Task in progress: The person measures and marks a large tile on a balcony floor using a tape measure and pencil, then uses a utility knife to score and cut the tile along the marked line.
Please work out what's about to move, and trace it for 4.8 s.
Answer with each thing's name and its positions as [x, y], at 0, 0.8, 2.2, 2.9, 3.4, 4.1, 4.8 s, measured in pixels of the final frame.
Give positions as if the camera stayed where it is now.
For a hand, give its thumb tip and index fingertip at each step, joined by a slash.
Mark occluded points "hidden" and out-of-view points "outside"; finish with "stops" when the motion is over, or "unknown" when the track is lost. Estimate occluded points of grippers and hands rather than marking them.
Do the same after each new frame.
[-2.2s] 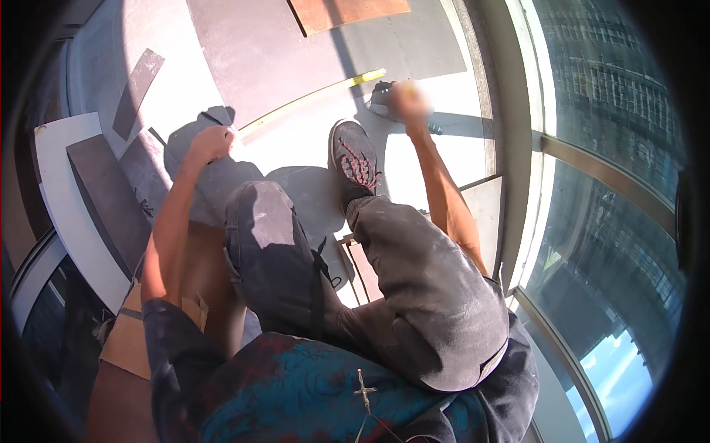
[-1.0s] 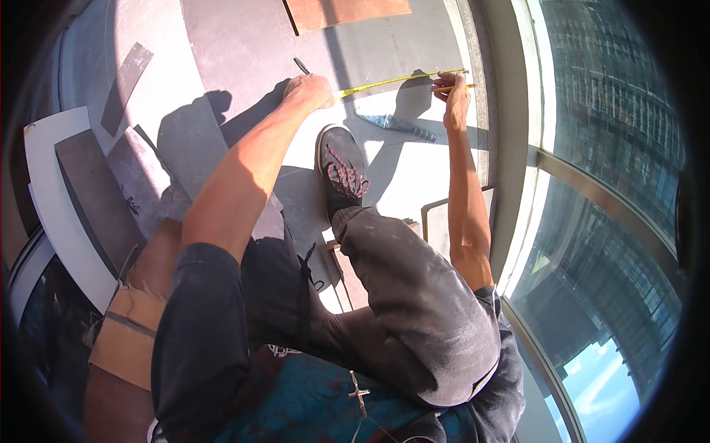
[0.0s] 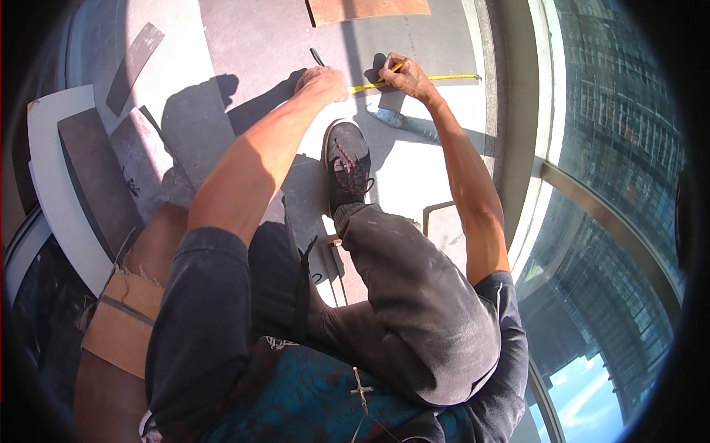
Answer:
yellow tape measure: [356, 89] [357, 89] [359, 91] [246, 46] [221, 9] [221, 10] outside
yellow pencil: [394, 70] [396, 69] [463, 40] outside outside [393, 19] outside
reddish plywood board: [368, 10] [368, 10] [368, 10] outside outside outside outside
left hand: [334, 92]/[326, 87] [335, 93]/[326, 89] [334, 94]/[329, 90] [226, 66]/[224, 77] [196, 39]/[195, 53] [201, 18]/[197, 29] outside
right hand: [380, 72]/[389, 76] [382, 71]/[389, 74] [462, 27]/[440, 31] outside outside [386, 17]/[380, 10] [432, 160]/[422, 157]

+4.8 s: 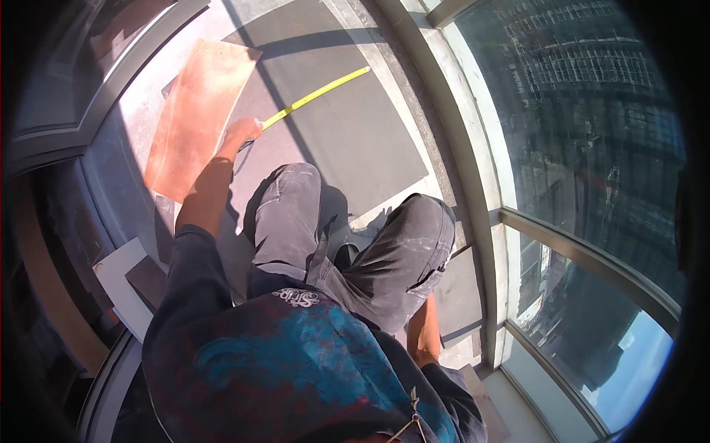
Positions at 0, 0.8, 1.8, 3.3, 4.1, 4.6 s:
yellow tape measure: [272, 121] [288, 121] [285, 124] [283, 133] [232, 52] [235, 50]
yellow pencil: [336, 118] [318, 77] [303, 97] [276, 49] [294, 49] [282, 36]
left hand: [259, 127]/[254, 128] [266, 131]/[263, 131] [262, 134]/[260, 136] [273, 135]/[270, 143] [222, 54]/[218, 60] [222, 54]/[217, 59]
right hand: [410, 245]/[405, 242] [308, 82]/[312, 89] [296, 101]/[299, 103] [266, 54]/[268, 54] [286, 41]/[278, 48] [277, 27]/[274, 45]

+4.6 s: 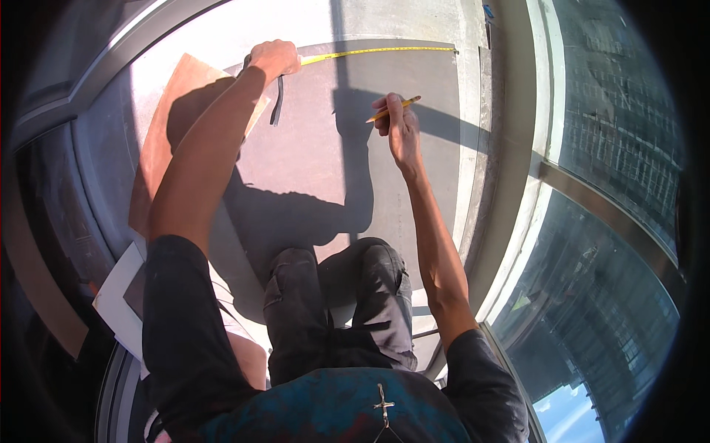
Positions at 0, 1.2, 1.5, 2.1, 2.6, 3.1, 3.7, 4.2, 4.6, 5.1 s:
yellow tape measure: [311, 60] [312, 54] [311, 54] [312, 55] [315, 55] [315, 56] [294, 210] [243, 286] [246, 307] [239, 311]
yellow pencil: [394, 109] [358, 38] [358, 39] [357, 38] [357, 35] [401, 213] hidden hidden hidden hidden
left hand: [291, 59]/[281, 59] [286, 66]/[283, 62] [288, 67]/[283, 64] [291, 67]/[284, 64] [289, 64]/[285, 60] [288, 66]/[283, 65] [292, 214]/[283, 216] [254, 263]/[245, 263] [251, 278]/[242, 272] [248, 278]/[239, 276]
right hand: [395, 94]/[375, 110] [343, 42]/[351, 44] [344, 42]/[351, 44] [342, 42]/[350, 45] [342, 39]/[350, 43] [391, 209]/[386, 216] unknown

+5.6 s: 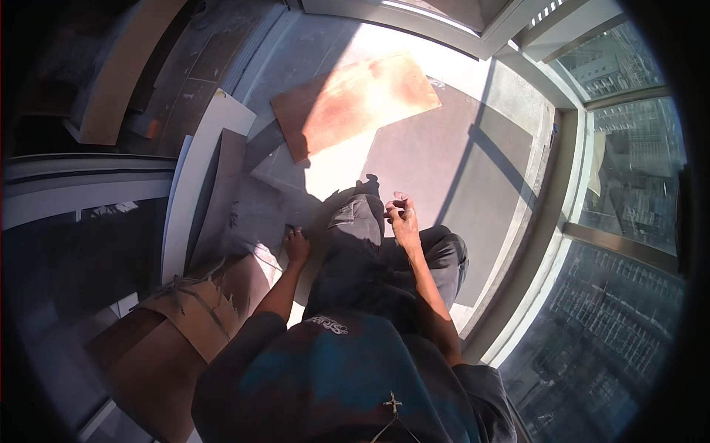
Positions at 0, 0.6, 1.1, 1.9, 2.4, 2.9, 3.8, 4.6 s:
reddish plywood board: [355, 103] [352, 108] [359, 109] [420, 144] [421, 140] [425, 144] stops
left hand: [309, 238]/[300, 229] [303, 94]/[292, 88] [304, 87]/[294, 97] [382, 151]/[378, 157] [378, 160]/[371, 165] [374, 160]/[370, 163] [373, 152]/[371, 159] [373, 157]/[361, 165]
right hand: [391, 206]/[396, 195] [328, 148]/[340, 150] [366, 143]/[360, 151] [462, 171]/[457, 174] [457, 177]/[453, 180] [458, 183]/[459, 183] [440, 218]/[444, 215] [439, 218]/[443, 215]

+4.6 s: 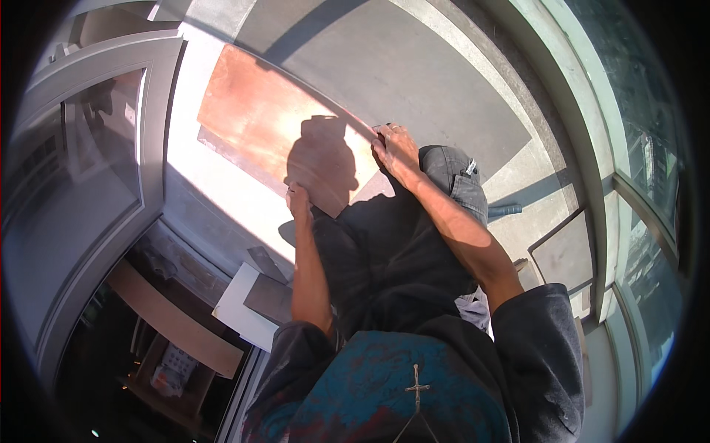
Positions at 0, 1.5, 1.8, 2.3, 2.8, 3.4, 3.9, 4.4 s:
reddish plywood board: [288, 125] [288, 126] [285, 116] [291, 122] [292, 117] [283, 108] stops
utility knife with wrapped handle: [504, 210] [504, 210] hidden hidden hidden hidden hidden [491, 194]
left hand: [293, 182]/[303, 188] [303, 185]/[302, 185] [310, 178]/[302, 180] [327, 199]/[319, 197] [332, 194]/[319, 195] [338, 199]/[333, 193] [322, 228]/[315, 217] [301, 245]/[298, 235]
right hand: [378, 142]/[379, 131] [378, 141]/[376, 130] [379, 133]/[379, 121] [428, 133]/[432, 115] [411, 143]/[419, 126] [421, 127]/[424, 110] [517, 167]/[521, 153] [487, 201]/[487, 183]

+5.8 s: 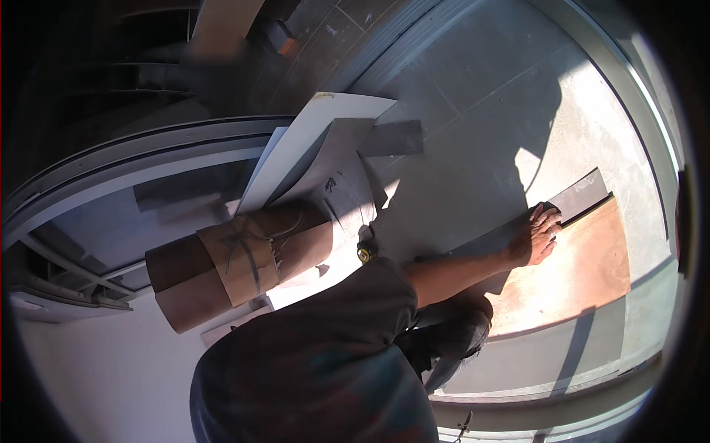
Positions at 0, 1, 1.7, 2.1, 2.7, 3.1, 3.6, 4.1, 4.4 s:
utility knife with wrapped handle: hidden [529, 337] [513, 353] [491, 354] [480, 357] [515, 360] [575, 327] [598, 304] [597, 305]
left hand: [551, 247]/[557, 232] [549, 249]/[553, 237] [548, 240]/[556, 222] [470, 256]/[479, 245] [434, 270]/[442, 256] [495, 305]/[507, 294] [549, 281]/[573, 269] [629, 261]/[639, 254] [625, 264]/[635, 259]
right hand: [448, 359]/[463, 364] [520, 325]/[530, 330] [511, 347]/[524, 350] [486, 353]/[498, 352] [476, 352]/[485, 349] [514, 360]/[511, 355] [577, 329]/[574, 324] [592, 307]/[587, 308] [591, 308]/[586, 312]

